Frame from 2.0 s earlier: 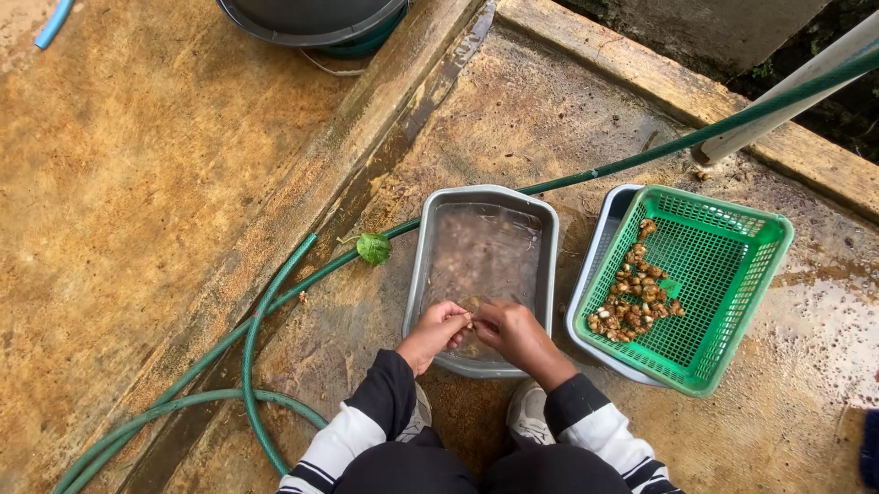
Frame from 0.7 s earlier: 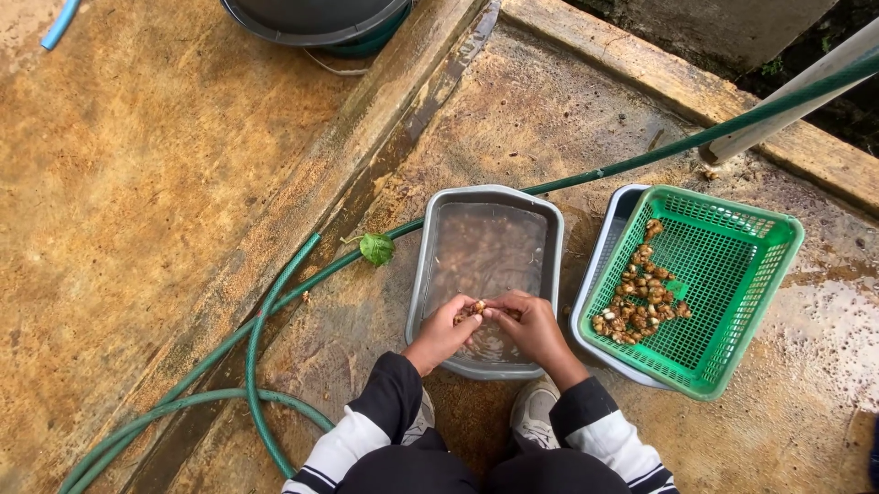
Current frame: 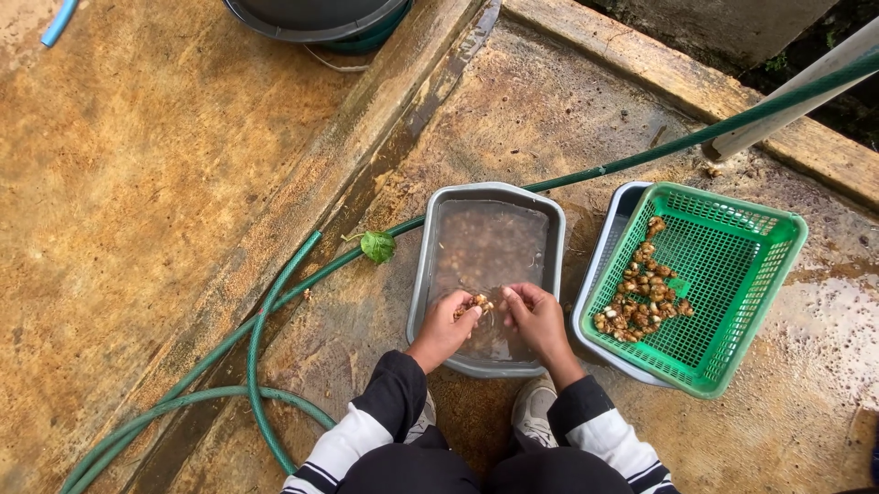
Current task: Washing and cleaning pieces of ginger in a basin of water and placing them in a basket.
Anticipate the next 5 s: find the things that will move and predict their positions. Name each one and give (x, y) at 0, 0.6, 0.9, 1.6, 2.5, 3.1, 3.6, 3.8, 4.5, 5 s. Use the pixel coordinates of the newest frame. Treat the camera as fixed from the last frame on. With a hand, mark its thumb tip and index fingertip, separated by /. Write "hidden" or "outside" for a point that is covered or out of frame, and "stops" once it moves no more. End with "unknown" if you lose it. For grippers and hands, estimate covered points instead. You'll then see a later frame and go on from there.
knobbly ginger piece: (478, 303) (475, 303) (477, 304) (483, 307) (481, 320) (490, 298) (486, 297) (487, 300) (483, 298) (452, 324)
left hand: (479, 311)/(479, 312) (480, 313)/(475, 307) (476, 305)/(477, 314) (474, 298)/(479, 304) (477, 295)/(489, 316) (481, 294)/(484, 311) (480, 297)/(475, 306) (480, 297)/(475, 309) (471, 289)/(471, 320) (451, 305)/(462, 313)
right hand: (502, 299)/(499, 303) (486, 306)/(484, 297) (482, 314)/(490, 310) (501, 290)/(491, 314) (489, 294)/(489, 306) (489, 309)/(487, 285) (484, 314)/(486, 280) (484, 316)/(484, 282) (493, 303)/(480, 299) (497, 315)/(499, 309)

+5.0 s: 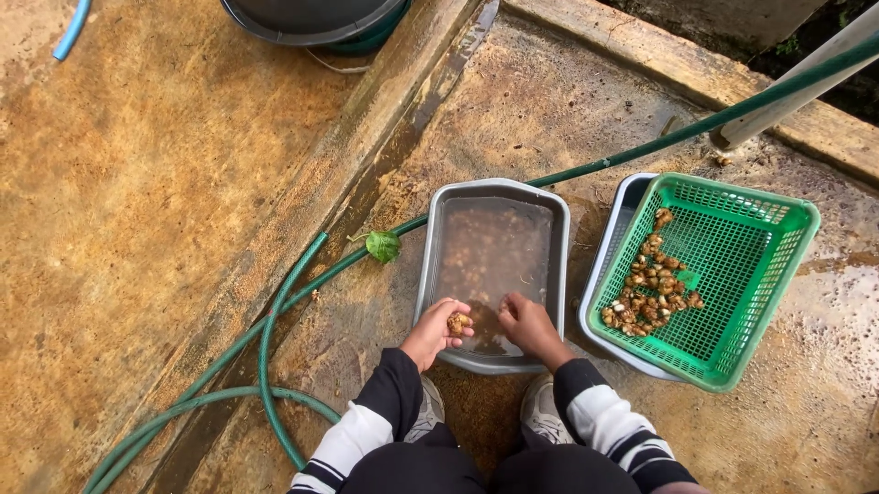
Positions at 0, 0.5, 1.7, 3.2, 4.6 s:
knobbly ginger piece: (457, 322) (449, 323) (446, 319) (478, 318) (475, 305)
left hand: (456, 304)/(467, 312) (438, 304)/(456, 311) (444, 316)/(452, 307) (477, 322)/(476, 318) (466, 300)/(476, 301)
right hand: (503, 313)/(505, 307) (504, 320)/(502, 311) (503, 334)/(502, 330) (482, 321)/(494, 323) (520, 296)/(507, 299)

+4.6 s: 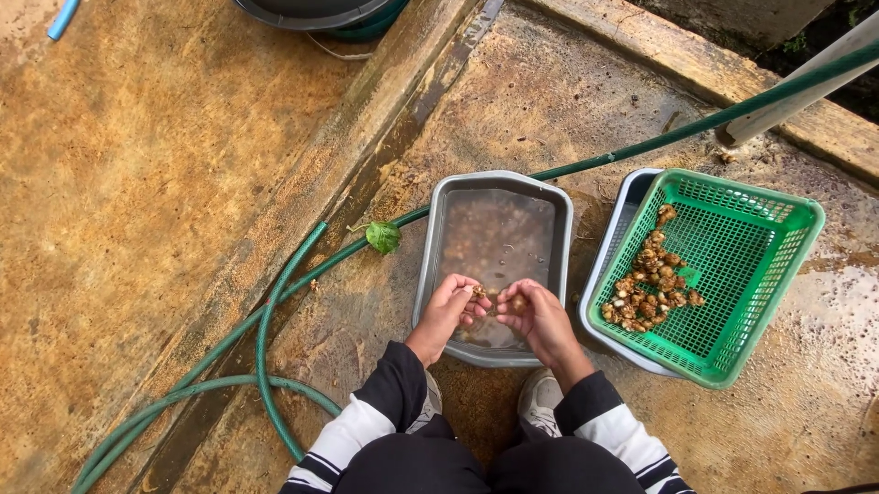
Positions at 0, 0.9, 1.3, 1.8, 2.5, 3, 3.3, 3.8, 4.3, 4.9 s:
knobbly ginger piece: (477, 294) (484, 303) (484, 304) hidden hidden (464, 330) (457, 318) (478, 309) stops
small ginger piece: (516, 303) hidden hidden hidden hidden hidden hidden (683, 278) stops
left hand: (468, 289)/(478, 290) (481, 303)/(479, 305) (482, 304)/(480, 303) (474, 315)/(478, 320) (453, 333)/(468, 316) (468, 344)/(461, 330) (456, 322)/(461, 317) (476, 298)/(476, 299) (479, 309)/(478, 305) (472, 301)/(477, 304)
right hand: (521, 286)/(509, 289) (488, 307)/(490, 307) (488, 307)/(485, 307) (478, 323)/(488, 325) (504, 327)/(499, 324) (501, 331)/(493, 322) (549, 310)/(538, 296) (495, 306)/(496, 288) (489, 314)/(483, 303) (506, 301)/(499, 286)

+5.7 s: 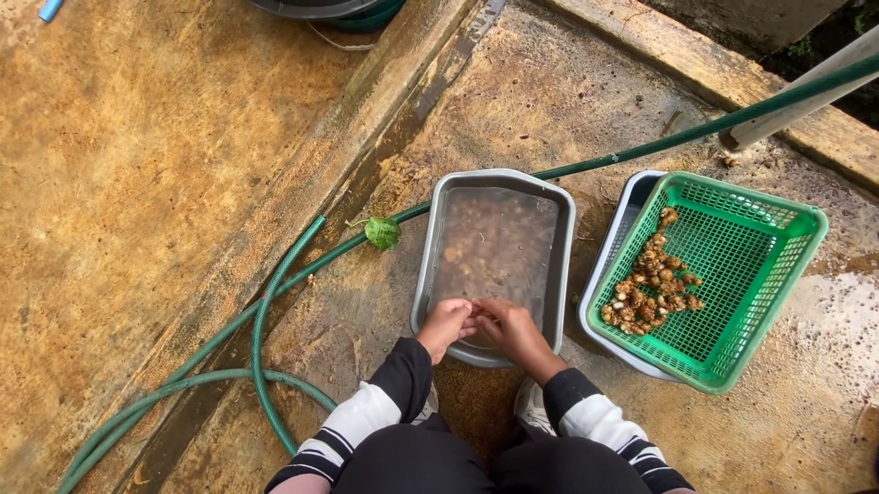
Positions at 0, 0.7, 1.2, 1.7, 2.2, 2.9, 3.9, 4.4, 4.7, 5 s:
knobbly ginger piece: (480, 317) (478, 325) (487, 296) (467, 300) (477, 298) (476, 308) (480, 296) (479, 292) (491, 291) (491, 287)
left hand: (470, 306)/(481, 310) (463, 326)/(464, 324) (454, 301)/(460, 301) (480, 306)/(478, 300) (480, 302)/(479, 300) (487, 310)/(487, 307) (482, 301)/(484, 291) (478, 297)/(475, 284) (489, 302)/(487, 287) (485, 296)/(482, 287)
right hand: (479, 323)/(474, 305) (493, 329)/(488, 319) (489, 310)/(484, 299) (483, 300)/(481, 300) (495, 293)/(490, 289) (492, 305)/(497, 309) (483, 311)/(488, 294) (502, 294)/(498, 282) (495, 294)/(489, 283) (501, 295)/(498, 276)

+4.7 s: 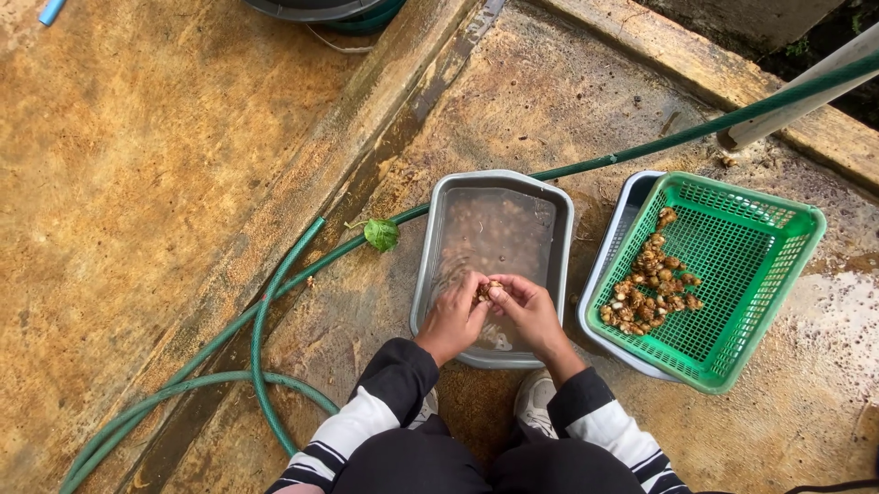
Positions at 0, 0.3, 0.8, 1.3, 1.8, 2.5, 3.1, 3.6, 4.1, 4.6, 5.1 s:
knobbly ginger piece: (486, 291) (486, 287) (491, 293) (481, 291) (483, 286) (485, 295) (482, 293) (457, 321) (468, 316) (694, 287) (694, 287)
left hand: (485, 302)/(483, 286) (480, 295)/(478, 287) (482, 285)/(477, 301) (470, 281)/(477, 298) (471, 282)/(471, 291) (478, 287)/(472, 300) (474, 293)/(474, 305) (460, 327)/(458, 323) (464, 305)/(471, 304) (433, 289)/(441, 282) (427, 299)/(439, 292)
right hand: (491, 294)/(485, 282) (496, 295)/(494, 275) (486, 302)/(489, 286) (482, 301)/(478, 288) (491, 302)/(489, 280) (492, 304)/(489, 294) (490, 297)/(482, 281) (506, 319)/(510, 322) (467, 323)/(463, 300) (595, 267)/(611, 252) (492, 306)/(463, 279)

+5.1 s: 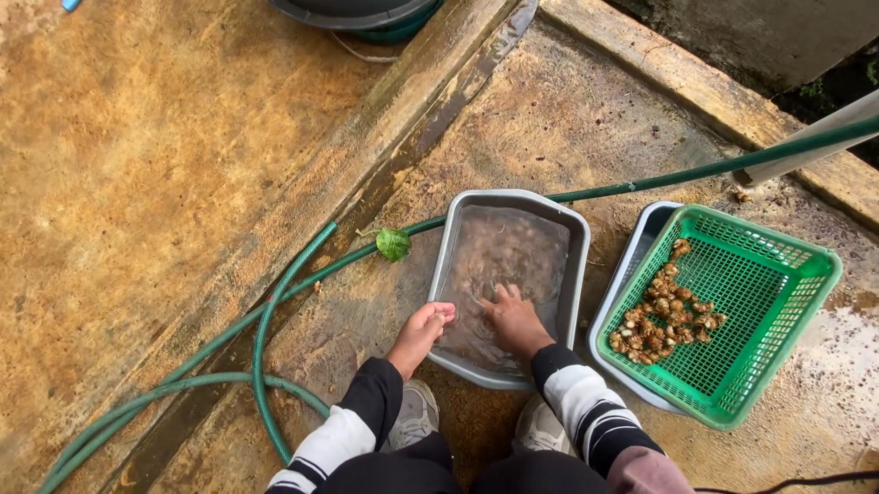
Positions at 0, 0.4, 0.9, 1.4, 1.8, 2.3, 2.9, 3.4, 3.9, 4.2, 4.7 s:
brown ginger cluster: hidden hidden (526, 359) (536, 357) (531, 341) (526, 333) (508, 319) (515, 320) (573, 303) (613, 291) (691, 267)
knobbly ginger cluster: hidden hidden (502, 319) (508, 317) (510, 317) (511, 310) (504, 304) (487, 332) (475, 320) (487, 318) (480, 312)
left hand: (441, 315)/(453, 308) (448, 316)/(456, 307) (485, 290)/(516, 302) (493, 314)/(504, 308) (469, 300)/(483, 297) (462, 304)/(469, 294) (509, 329)/(510, 332) (480, 316)/(492, 321) (473, 312)/(479, 312) (485, 317)/(492, 310) (483, 311)/(487, 298)
right hand: (505, 326)/(477, 297) (499, 350)/(492, 328) (534, 311)/(496, 309) (528, 311)/(499, 305) (530, 312)/(506, 302) (536, 302)/(500, 300) (533, 296)/(500, 288) (519, 298)/(513, 300) (536, 332)/(534, 326) (622, 317)/(621, 298) (494, 329)/(495, 315)

